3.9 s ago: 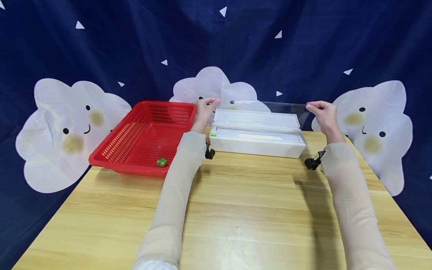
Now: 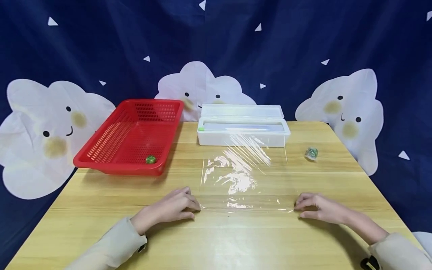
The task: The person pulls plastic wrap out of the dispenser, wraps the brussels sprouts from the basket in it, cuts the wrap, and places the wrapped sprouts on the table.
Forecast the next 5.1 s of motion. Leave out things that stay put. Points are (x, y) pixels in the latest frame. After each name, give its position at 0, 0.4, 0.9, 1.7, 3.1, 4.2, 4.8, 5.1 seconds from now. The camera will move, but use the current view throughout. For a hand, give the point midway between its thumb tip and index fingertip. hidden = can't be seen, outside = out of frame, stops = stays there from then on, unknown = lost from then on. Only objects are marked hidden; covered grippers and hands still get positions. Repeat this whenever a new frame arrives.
left hand: (198, 215) (201, 210) (204, 208) (203, 211) (142, 147) (151, 158) stops
right hand: (297, 214) (296, 211) (294, 208) (289, 193) stops

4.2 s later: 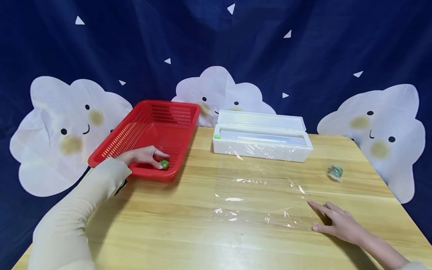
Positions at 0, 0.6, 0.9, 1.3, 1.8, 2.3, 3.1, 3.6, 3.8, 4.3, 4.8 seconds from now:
green brussels sprout: (164, 164) (163, 165) (164, 163) (166, 150) (174, 145) (210, 162) (268, 199) (266, 203) stops
left hand: (165, 163) (163, 165) (164, 163) (165, 151) (173, 144) (210, 161) (269, 203) (268, 207) (266, 203) (225, 220) (216, 230)

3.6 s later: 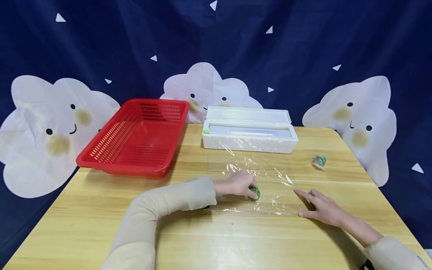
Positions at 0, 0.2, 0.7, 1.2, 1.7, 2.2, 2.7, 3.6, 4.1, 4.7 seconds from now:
left hand: (257, 197) (254, 193) (216, 211) (207, 222) (207, 221) (212, 201) (209, 191) (210, 188) (207, 191) (224, 197)
right hand: (297, 203) (297, 202) (297, 202) (303, 201) (296, 217) (296, 204) (293, 195) (298, 198) (303, 198) (288, 201)

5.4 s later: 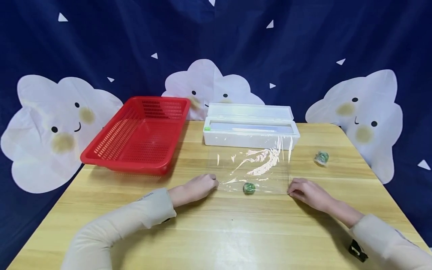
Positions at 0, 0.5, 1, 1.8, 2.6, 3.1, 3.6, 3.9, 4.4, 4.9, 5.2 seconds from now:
clear plastic wrap sheet: (252, 167) (251, 168) (250, 168) (250, 166) (249, 163) (249, 161) (248, 159) (249, 159) (249, 156) (250, 155) (249, 152)
green brussels sprout: (249, 188) (249, 189) (249, 190) (248, 190) (247, 182) (248, 179) (246, 176) (248, 175) (247, 169) (248, 167) (247, 163)
left hand: (215, 189) (212, 194) (206, 199) (245, 192) (245, 182) (245, 180) (242, 180) (244, 178) (244, 168) stops
right hand: (289, 196) (289, 198) (296, 200) (251, 192) (248, 181) (248, 175) (247, 179) (249, 178) (251, 172) (251, 164) (248, 166)

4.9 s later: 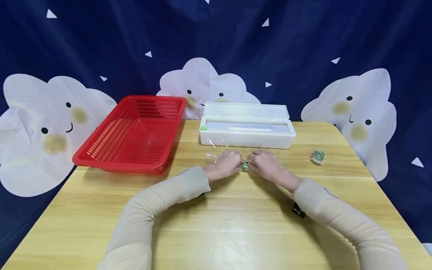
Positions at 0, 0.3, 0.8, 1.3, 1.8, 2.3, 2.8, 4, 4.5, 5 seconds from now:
green slide cutter: (203, 127) (203, 127) (203, 127) (203, 127) (203, 127) (203, 127) (203, 127) (207, 128) (221, 128) (293, 133)
left hand: (241, 168) (240, 166) (242, 162) (228, 143) (209, 121) (206, 125) stops
right hand: (247, 163) (244, 165) (245, 163) (246, 162) (244, 151) (228, 136) (205, 126) (206, 128) (222, 129) (294, 132)

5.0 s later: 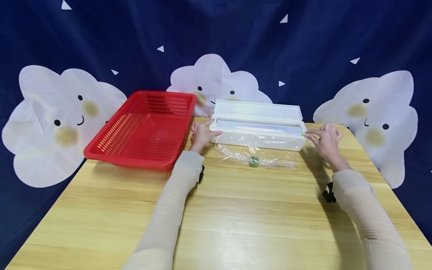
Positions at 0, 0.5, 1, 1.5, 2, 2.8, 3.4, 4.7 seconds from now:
clear plastic wrap sheet: (256, 154) (256, 154) (256, 154) (256, 154) (258, 154) (258, 154) (257, 156) (255, 166)
left hand: (216, 125) (216, 125) (215, 122) (249, 147) (254, 163) (255, 160) (253, 157) (251, 171)
right hand: (306, 133) (306, 133) (305, 130) (269, 150) (255, 161) (256, 159) (256, 155) (256, 164)

